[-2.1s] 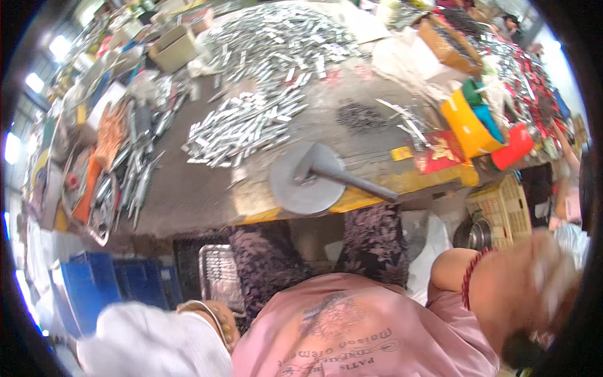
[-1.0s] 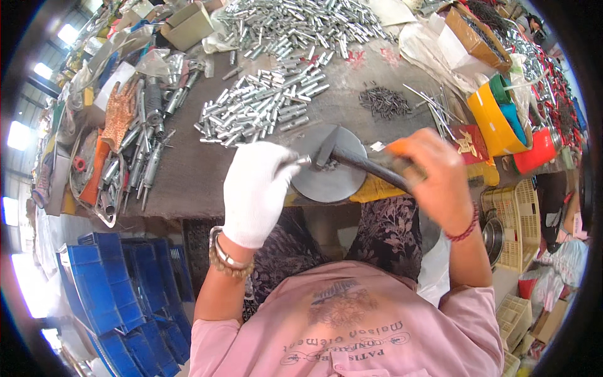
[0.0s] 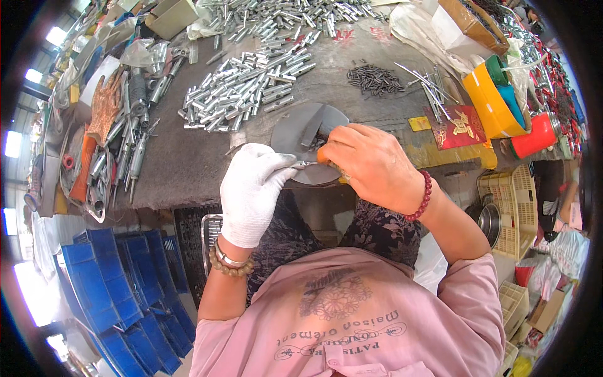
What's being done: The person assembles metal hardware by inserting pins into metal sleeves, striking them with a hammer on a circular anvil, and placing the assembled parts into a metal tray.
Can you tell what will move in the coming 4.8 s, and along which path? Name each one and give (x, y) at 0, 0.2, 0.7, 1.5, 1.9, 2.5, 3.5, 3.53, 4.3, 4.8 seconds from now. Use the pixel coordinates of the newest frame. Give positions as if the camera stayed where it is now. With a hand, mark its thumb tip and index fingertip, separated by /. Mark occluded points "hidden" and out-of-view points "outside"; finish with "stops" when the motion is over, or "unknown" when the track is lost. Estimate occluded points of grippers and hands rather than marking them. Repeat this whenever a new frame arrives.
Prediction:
hammer with dark handle: (318, 131) (318, 131) (318, 131) (318, 131) (318, 131) (318, 131) (323, 155) (322, 155) (339, 126) (339, 126)
silver metal sleeve: (298, 165) (299, 165) (296, 165) (303, 163) (301, 162) (302, 162) (299, 163) (299, 164) (300, 160) (260, 177)
thin metal rod: (313, 163) (310, 164) (329, 160) hidden hidden hidden (318, 161) (318, 162) (320, 192) (284, 219)
left hand: (290, 174)/(289, 162) (288, 175)/(287, 163) (288, 174)/(287, 163) (292, 173)/(291, 159) (296, 172)/(290, 164) (296, 171)/(290, 163) (292, 173)/(288, 161) (292, 173)/(287, 162) (287, 188)/(275, 162) (266, 195)/(246, 170)
right hand: (339, 167)/(331, 159) (331, 167)/(323, 161) (384, 108)/(379, 95) (329, 161)/(314, 153) (331, 159)/(314, 151) (329, 158)/(313, 149) (366, 178)/(335, 160) (367, 175)/(334, 156) (332, 219)/(330, 203) (323, 227)/(311, 197)

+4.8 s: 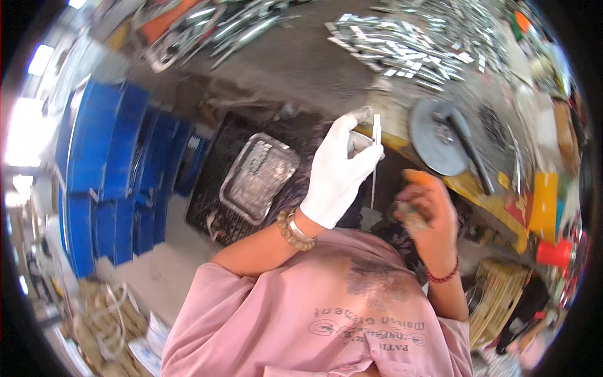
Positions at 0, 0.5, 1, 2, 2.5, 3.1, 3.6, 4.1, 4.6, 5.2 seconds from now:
silver metal sleeve: hidden hidden hidden (369, 94) (418, 132) (418, 143) (416, 146) (415, 143) (418, 152) (421, 152)
thin metal rod: hidden hidden hidden hidden (507, 166) (437, 154) (432, 154) (437, 157) (441, 164) (444, 165)
left hand: (375, 149)/(364, 115) (251, 184)/(243, 179) (234, 165)/(232, 165) (360, 93)/(363, 81) (409, 136)/(424, 126) (406, 145)/(411, 135) (407, 147)/(411, 138) (407, 145)/(410, 137) (413, 156)/(410, 146) (417, 154)/(414, 146)
right hand: (400, 209)/(407, 177) (453, 175)/(457, 149) (445, 185)/(448, 160) (508, 174)/(517, 166) (508, 183)/(512, 171) (450, 178)/(452, 168) (445, 176)/(446, 164) (482, 161)/(483, 149) (485, 150)/(489, 141) (485, 155)/(491, 145)

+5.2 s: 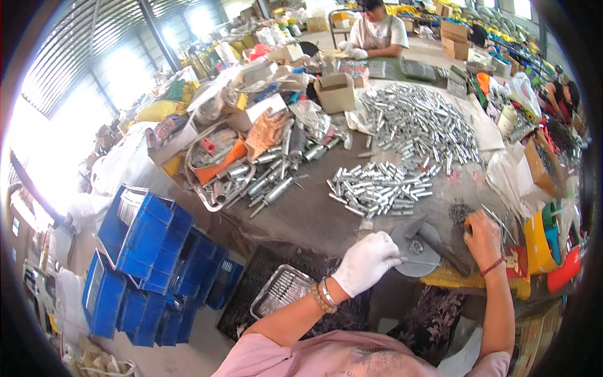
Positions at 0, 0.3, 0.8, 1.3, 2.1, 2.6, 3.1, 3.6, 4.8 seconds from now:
silver metal sleeve: (400, 259) (389, 252) (392, 257) (394, 255) stops
left hand: (397, 262)/(395, 257) (383, 257)/(385, 250) stops
right hand: (468, 236)/(469, 226) (472, 219)/(471, 212) (458, 230)/(458, 222) (469, 225)/(465, 215) (462, 224)/(459, 216) (415, 258)/(409, 251) (411, 256)/(407, 249) (408, 255)/(405, 249) (442, 277)/(434, 251)

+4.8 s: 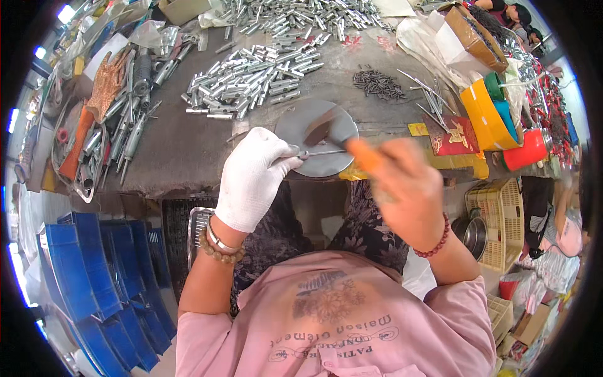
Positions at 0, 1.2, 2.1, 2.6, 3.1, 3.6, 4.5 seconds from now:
thin metal rod: (327, 153) (316, 193) hidden hidden hidden hidden hidden
silver metal sleeve: hidden hidden hidden hidden (199, 113) (208, 121) (304, 160)
left hand: (293, 168)/(288, 158) (283, 182)/(275, 157) (212, 252)/(204, 251) (186, 241)/(186, 241) (194, 124)/(186, 110) (198, 128)/(189, 122) (294, 167)/(292, 155)
right hand: (376, 173)/(353, 141) (325, 218)/(323, 204) (325, 219)/(311, 204) (329, 218)/(314, 205) (332, 228)/(312, 208) (394, 171)/(390, 154) (354, 165)/(349, 151)

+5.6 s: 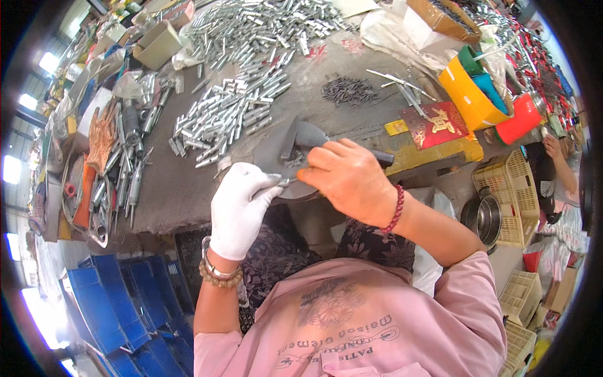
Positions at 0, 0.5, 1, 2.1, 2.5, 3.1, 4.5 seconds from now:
hammer with dark handle: (315, 141) (315, 141) (315, 141) (315, 141) (315, 141) (318, 154) hidden
thin metal rod: (295, 180) (310, 175) (315, 171) hidden hidden (316, 171) (301, 176)
right hand: (318, 181)/(310, 177) (359, 110)/(353, 101) (335, 121)/(330, 112) (295, 190)/(293, 186) (303, 186)/(297, 180) (357, 173)/(322, 142) (300, 160)/(286, 156)

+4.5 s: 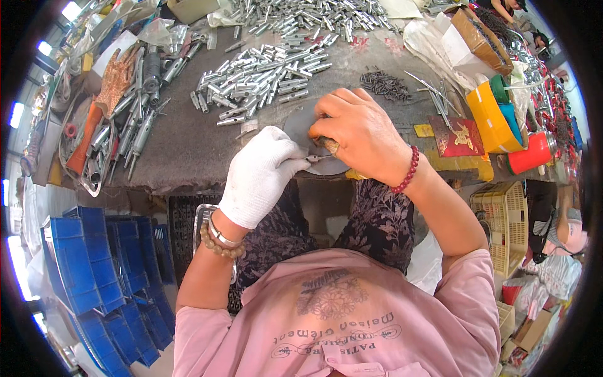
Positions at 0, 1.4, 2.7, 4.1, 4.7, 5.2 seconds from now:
hammer with dark handle: hidden (360, 118) (360, 118) (360, 118) (359, 150) (357, 132)
thin metal rod: (326, 156) (321, 159) (329, 158) (342, 157) (334, 152) (342, 153)
small dark pin: (315, 142) (319, 156) (318, 145) hidden hidden hidden
right hand: (329, 140)/(317, 133) (337, 161)/(335, 154) (334, 145)/(324, 138) (381, 149)/(374, 108) (383, 186)/(360, 150) (385, 163)/(364, 120)

